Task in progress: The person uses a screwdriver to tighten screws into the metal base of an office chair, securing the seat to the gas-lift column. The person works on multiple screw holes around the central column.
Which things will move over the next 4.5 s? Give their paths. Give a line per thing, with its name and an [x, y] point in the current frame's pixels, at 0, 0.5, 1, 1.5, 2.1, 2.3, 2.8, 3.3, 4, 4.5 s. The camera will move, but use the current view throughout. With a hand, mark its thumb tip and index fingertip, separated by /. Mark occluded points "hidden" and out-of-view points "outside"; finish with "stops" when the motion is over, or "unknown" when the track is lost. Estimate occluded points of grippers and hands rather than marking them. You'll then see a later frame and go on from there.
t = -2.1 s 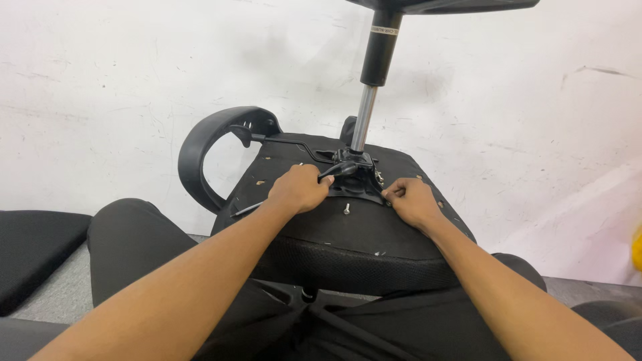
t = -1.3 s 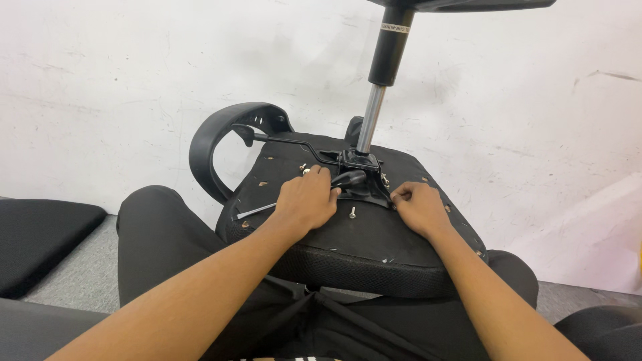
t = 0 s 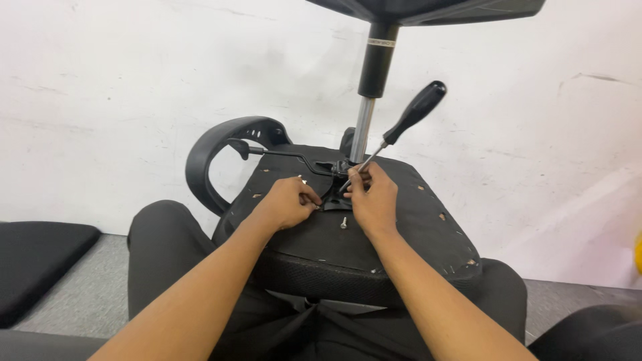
black-handled screwdriver: [386, 141] [382, 152] [328, 136] [343, 138] [345, 137] [343, 138] [333, 142] stops
left hand: [314, 204]/[320, 201] [313, 207]/[316, 202] [304, 206]/[318, 200] [302, 204]/[319, 197] [304, 163]/[303, 158] [338, 94]/[339, 96] [348, 51]/[369, 100] [348, 60]/[352, 98] [357, 60]/[347, 97] [353, 58]/[344, 95]
right hand: [350, 169]/[349, 173] [339, 172]/[340, 177] [314, 180]/[323, 190] [318, 177]/[324, 187] [319, 176]/[325, 186] [316, 177]/[324, 189] [312, 183]/[320, 194] stops

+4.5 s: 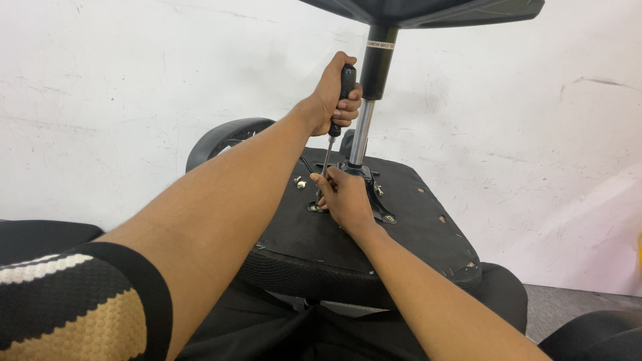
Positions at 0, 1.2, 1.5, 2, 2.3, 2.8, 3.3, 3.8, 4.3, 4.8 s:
left hand: [353, 56]/[344, 93] [354, 55]/[345, 93] [355, 56]/[345, 94] [341, 54]/[349, 98] [346, 58]/[358, 95] [324, 80]/[334, 88] [332, 141]/[342, 135] stops
right hand: [312, 177]/[321, 190] [313, 176]/[321, 188] [311, 176]/[319, 188] [318, 180]/[321, 187] [331, 177]/[320, 184] [350, 76]/[348, 65] [337, 77]/[340, 62] [333, 81]/[339, 60] stops

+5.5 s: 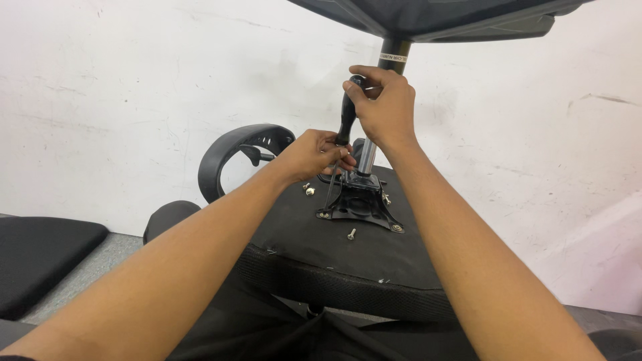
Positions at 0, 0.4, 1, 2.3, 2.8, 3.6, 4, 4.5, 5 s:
left hand: [348, 150]/[350, 150] [357, 113]/[359, 113] [356, 114]/[343, 106] [352, 119]/[342, 107] [351, 127]/[330, 111] [345, 109]/[345, 99] [351, 113]/[348, 99] [344, 118]/[332, 105] [354, 121]/[332, 107]

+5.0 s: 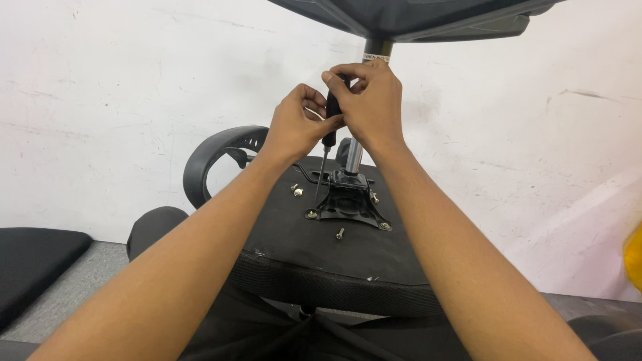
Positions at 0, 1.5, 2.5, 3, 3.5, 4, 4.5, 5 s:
left hand: [342, 121]/[321, 107] [339, 102]/[342, 102] [341, 123]/[320, 112] [345, 114]/[330, 94] [343, 116]/[334, 99] [342, 137]/[325, 121] [340, 134]/[324, 120] [330, 124]/[323, 114]
right hand: [332, 81]/[337, 78] [337, 83]/[331, 69] [328, 84]/[330, 74] [333, 80]/[331, 65] [348, 82]/[338, 68] [334, 77]/[337, 68] [326, 82]/[333, 65] [339, 78]/[330, 63]

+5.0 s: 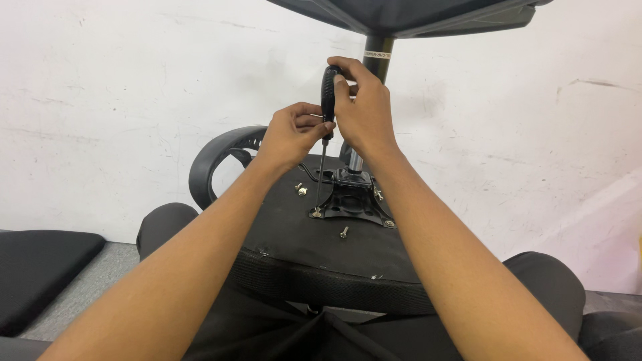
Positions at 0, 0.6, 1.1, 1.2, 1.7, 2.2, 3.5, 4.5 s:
left hand: [331, 126]/[324, 115] [330, 130]/[338, 117] [341, 134]/[339, 127] [332, 129]/[338, 119] [341, 122]/[340, 112] [343, 123]/[339, 115] [340, 120]/[332, 106] [348, 115]/[337, 103]
right hand: [340, 80]/[331, 65] [321, 85]/[324, 65] [326, 81]/[334, 72] [334, 77]/[333, 64] [337, 76]/[332, 57] [343, 75]/[338, 61] [342, 76]/[342, 61] [336, 79]/[337, 59]

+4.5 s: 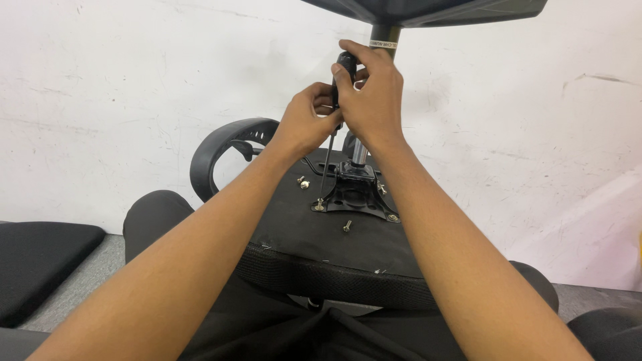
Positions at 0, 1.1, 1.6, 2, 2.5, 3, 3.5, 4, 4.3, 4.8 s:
left hand: [350, 106]/[339, 93] [340, 115]/[326, 110] [350, 118]/[336, 100] [348, 120]/[332, 104] [347, 123]/[322, 112] [348, 107]/[346, 99] [350, 112]/[335, 106] [346, 112]/[331, 101] [345, 110]/[334, 104] [344, 110]/[328, 100]
right hand: [338, 69]/[340, 48] [338, 69]/[343, 51] [335, 69]/[341, 43] [330, 71]/[339, 48] [323, 74]/[334, 58] [345, 70]/[347, 46] [338, 65]/[342, 50] [335, 66]/[344, 41] [344, 61]/[343, 43] [340, 68]/[349, 49]

